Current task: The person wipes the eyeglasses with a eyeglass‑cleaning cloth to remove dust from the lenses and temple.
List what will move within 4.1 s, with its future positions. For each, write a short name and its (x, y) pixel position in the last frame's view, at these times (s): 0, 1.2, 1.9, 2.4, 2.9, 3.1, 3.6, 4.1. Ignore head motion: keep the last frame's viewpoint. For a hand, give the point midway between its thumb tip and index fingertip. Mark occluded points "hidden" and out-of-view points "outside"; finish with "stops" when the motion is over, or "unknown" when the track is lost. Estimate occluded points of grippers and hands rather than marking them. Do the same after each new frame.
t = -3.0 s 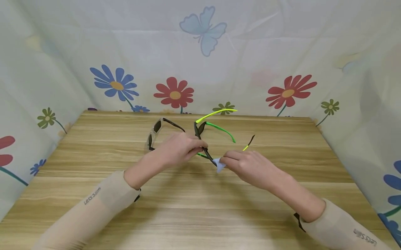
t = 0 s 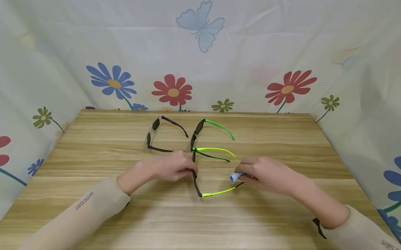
light blue cleaning cloth: (236, 178) (217, 191) (211, 191) (208, 192) (212, 193) (220, 191) (234, 187) (238, 186)
right hand: (241, 177) (222, 190) (218, 191) (215, 194) (221, 192) (227, 191) (239, 187) (244, 187)

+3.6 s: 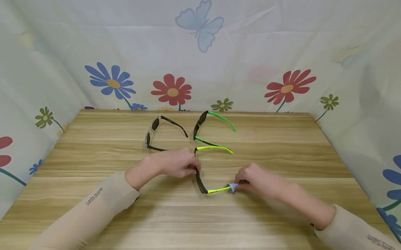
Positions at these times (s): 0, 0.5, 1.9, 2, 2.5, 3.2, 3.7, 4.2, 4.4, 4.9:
black sunglasses with neon yellow temples: (198, 172) (196, 173) (197, 175) (198, 175) (199, 175) (199, 175) (200, 173) (200, 173) (201, 172) (206, 170)
light blue cleaning cloth: (234, 187) (237, 185) (211, 151) (210, 152) (208, 152) (226, 154) (237, 158) (224, 147) (214, 149) (212, 147)
left hand: (200, 172) (198, 172) (200, 174) (201, 174) (201, 174) (202, 176) (200, 175) (201, 175) (202, 174) (208, 170)
right hand: (238, 186) (243, 186) (215, 154) (214, 154) (211, 153) (229, 156) (240, 158) (228, 149) (219, 150) (216, 148)

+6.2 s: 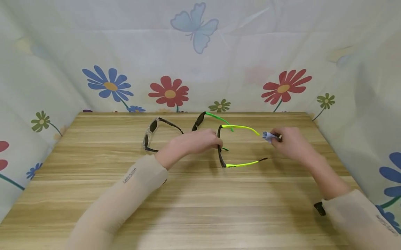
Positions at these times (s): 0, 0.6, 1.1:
black sunglasses with neon yellow temples: (221, 147) (229, 141) hidden
left hand: (220, 149) (228, 143) unknown

